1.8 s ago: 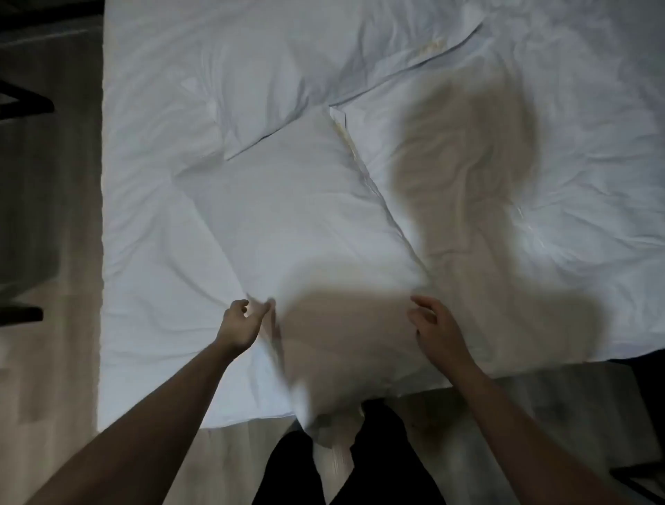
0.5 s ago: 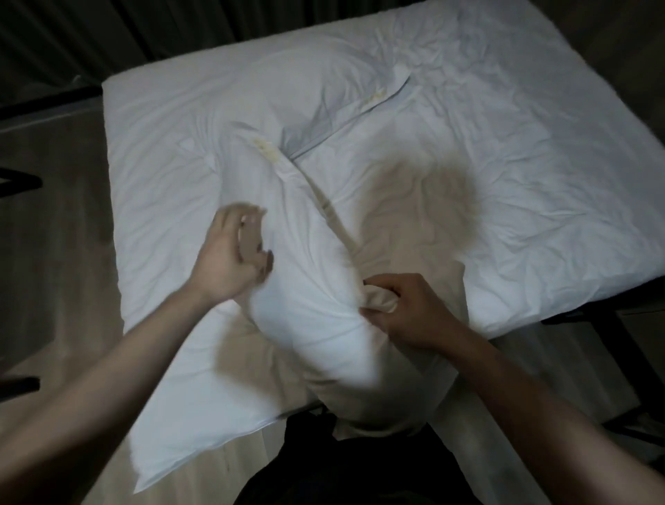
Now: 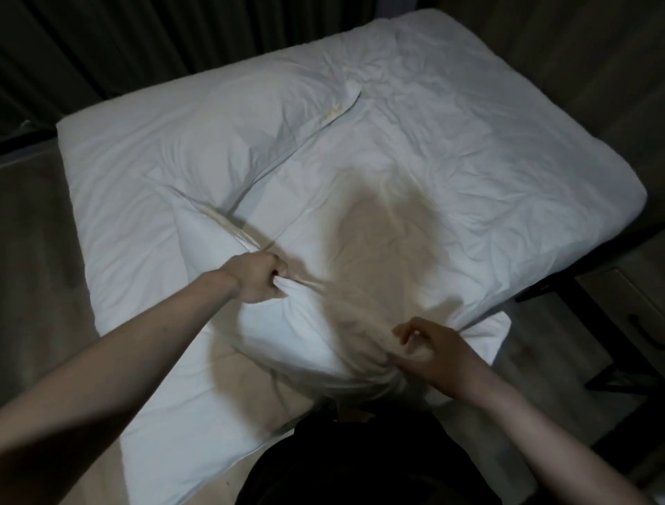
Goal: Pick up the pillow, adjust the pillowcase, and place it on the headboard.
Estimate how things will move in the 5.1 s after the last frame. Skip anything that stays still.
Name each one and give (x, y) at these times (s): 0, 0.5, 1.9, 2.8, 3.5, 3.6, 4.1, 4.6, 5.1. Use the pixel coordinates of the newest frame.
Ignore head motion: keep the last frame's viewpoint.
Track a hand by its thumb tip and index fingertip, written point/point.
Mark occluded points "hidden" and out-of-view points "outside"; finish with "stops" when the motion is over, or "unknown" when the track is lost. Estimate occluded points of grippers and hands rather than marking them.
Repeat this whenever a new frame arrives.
white pillow with gold lettering: (317, 318) (336, 331) (657, 195) outside outside outside outside outside outside
left hand: (286, 294)/(280, 286) (300, 301)/(299, 295) (611, 133)/(600, 126) outside/(656, 76) outside outside outside outside (615, 68)/(588, 73)
right hand: (392, 363)/(403, 345) (440, 336)/(440, 321) outside outside outside outside outside outside outside

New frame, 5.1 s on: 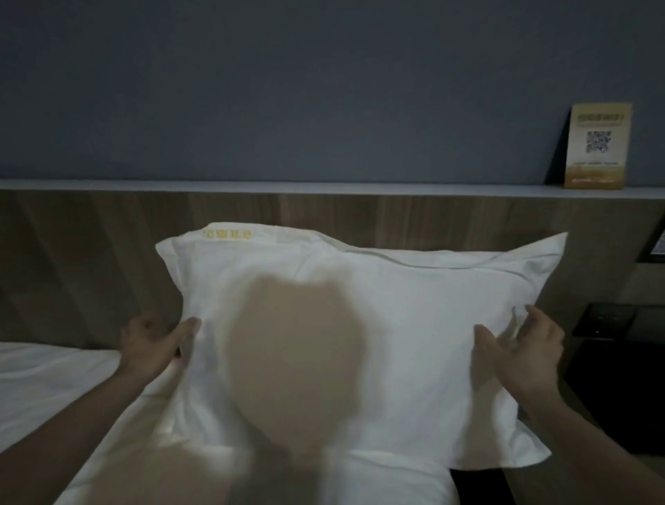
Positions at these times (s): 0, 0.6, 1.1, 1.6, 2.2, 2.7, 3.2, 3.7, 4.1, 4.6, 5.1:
white pillow with gold lettering: (353, 349) (333, 343) (343, 359) (344, 353) (336, 331) (339, 332) (343, 332) (341, 338) (335, 336) (332, 337) (339, 342)
left hand: (202, 317)/(182, 334) (190, 338)/(187, 345) (201, 255)/(194, 238) (182, 242)/(174, 245) (178, 202)/(170, 207) (180, 266)/(159, 278) (195, 306)/(169, 321) (219, 324)/(179, 320) (188, 320)/(186, 336) (190, 323)/(167, 318) (258, 358)/(218, 333)
right hand: (476, 332)/(524, 321) (472, 341)/(475, 345) (425, 280)/(440, 249) (441, 250)/(442, 267) (453, 227)/(454, 240) (501, 311)/(534, 308) (498, 337)/(493, 352) (455, 350)/(493, 330) (464, 344)/(477, 344) (456, 353)/(481, 330) (433, 385)/(467, 344)

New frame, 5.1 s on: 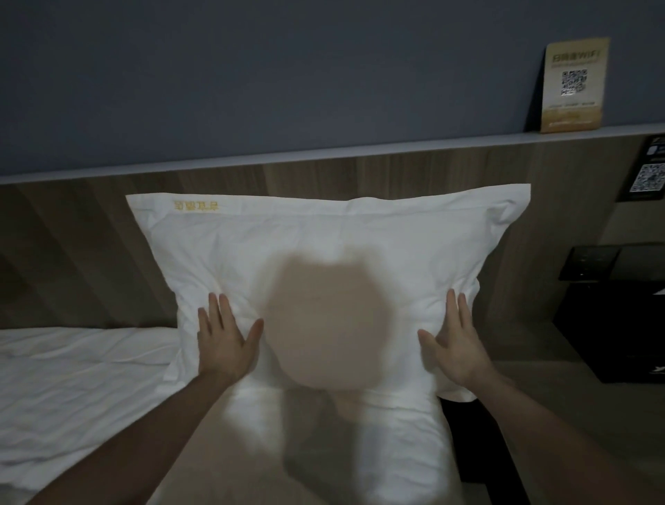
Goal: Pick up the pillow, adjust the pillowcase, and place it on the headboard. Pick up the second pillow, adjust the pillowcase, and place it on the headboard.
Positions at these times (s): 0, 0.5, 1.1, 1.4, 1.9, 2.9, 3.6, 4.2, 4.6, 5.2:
white pillow with gold lettering: (330, 299) (333, 297) (316, 311) stops
left hand: (257, 319)/(220, 300) (272, 331)/(230, 317) (383, 422)/(362, 401) (562, 457)/(509, 445) unknown
right hand: (420, 332)/(451, 292) (424, 328)/(451, 285) (479, 334)/(464, 319) (596, 308)/(558, 297) unknown

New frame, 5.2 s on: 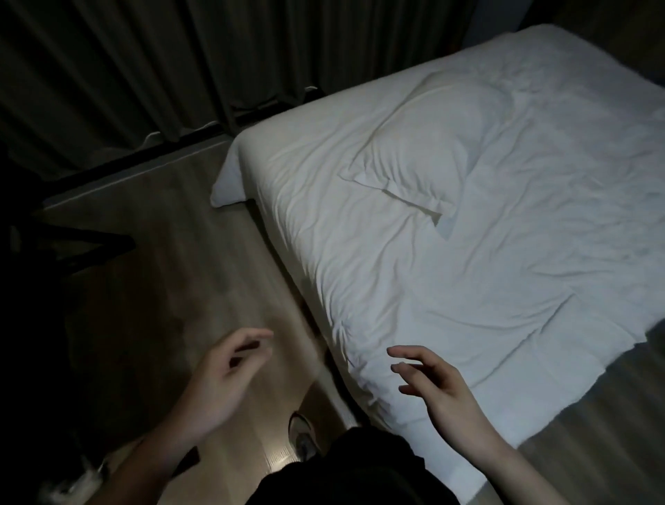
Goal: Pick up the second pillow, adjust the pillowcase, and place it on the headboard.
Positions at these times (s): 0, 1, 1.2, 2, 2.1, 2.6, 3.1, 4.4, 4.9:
white pillow with gold lettering: (434, 144) (434, 144) (434, 144) (430, 144) (431, 148) (441, 156) (351, 162) (327, 164) (313, 180)
left hand: (267, 347)/(276, 336) (270, 131)/(279, 120) (274, 96)/(282, 91) (359, 120)/(356, 125) (367, 127)/(362, 131) (387, 137)/(379, 142) (300, 124)/(295, 135) (290, 93)/(318, 96) (294, 90)/(298, 96)
right hand: (401, 368)/(388, 357) (345, 160)/(339, 153) (323, 135)/(320, 126) (369, 135)/(369, 130) (368, 145)/(367, 140) (348, 168)/(348, 164) (352, 154)/(359, 166) (274, 132)/(275, 129) (279, 109)/(291, 118)

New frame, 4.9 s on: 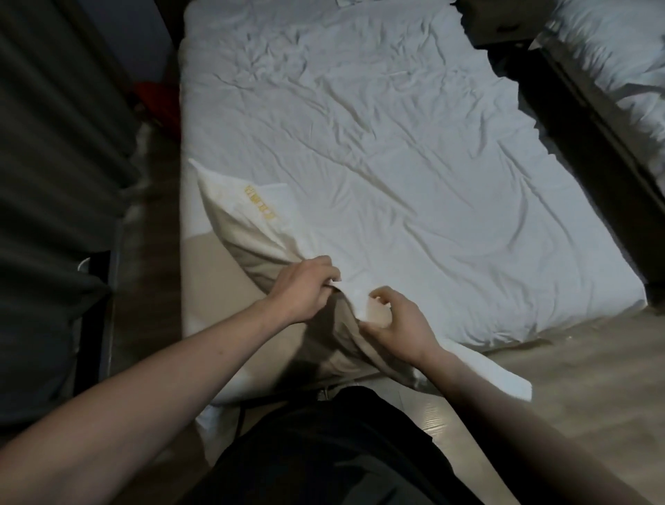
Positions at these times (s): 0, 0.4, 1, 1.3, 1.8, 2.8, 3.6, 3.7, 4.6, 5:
white pillow with gold lettering: (332, 307) (315, 296) (260, 302) (221, 327) (141, 302) (56, 176) (79, 28) (75, 19) outside outside
left hand: (330, 284)/(337, 283) (263, 251)/(261, 241) (145, 216)/(147, 215) (72, 191)/(73, 195) outside outside outside outside outside outside
right hand: (358, 317)/(367, 305) (344, 286)/(351, 303) (251, 276)/(248, 289) (216, 283)/(212, 302) (178, 269)/(179, 289) (61, 107)/(43, 112) outside outside outside outside

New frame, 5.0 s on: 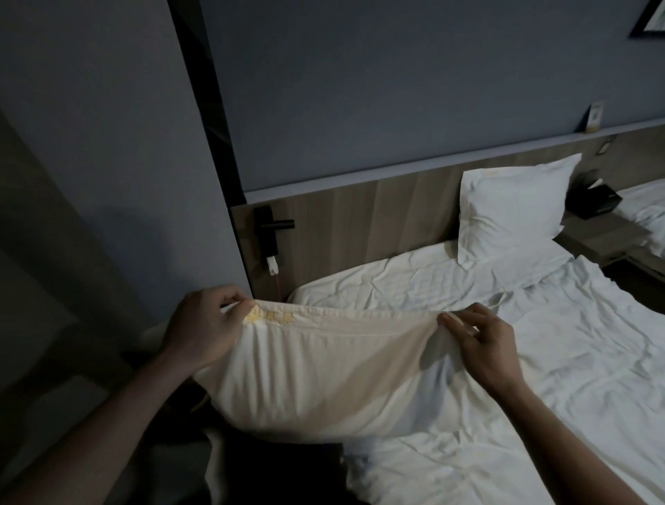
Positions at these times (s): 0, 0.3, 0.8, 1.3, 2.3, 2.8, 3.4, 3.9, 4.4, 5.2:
white pillow with gold lettering: (338, 373) (330, 322) (335, 285) (343, 293) (368, 263) (374, 246) (369, 241) (373, 246) stops
left hand: (252, 297)/(250, 309) (260, 266)/(259, 274) (289, 259)/(290, 263) (300, 260)/(303, 263) (310, 213)/(311, 217) (323, 201)/(322, 204) (318, 199)/(313, 201) (318, 211)/(317, 203) (313, 203)/(312, 204) (336, 207)/(333, 200)
right hand: (442, 312)/(438, 321) (415, 268)/(416, 283) (398, 244)/(401, 254) (382, 248)/(389, 259) (407, 204)/(415, 214) (410, 187)/(412, 194) (399, 188)/(399, 191) (413, 196)/(415, 203) (416, 190)/(413, 196) (417, 193)/(417, 197)

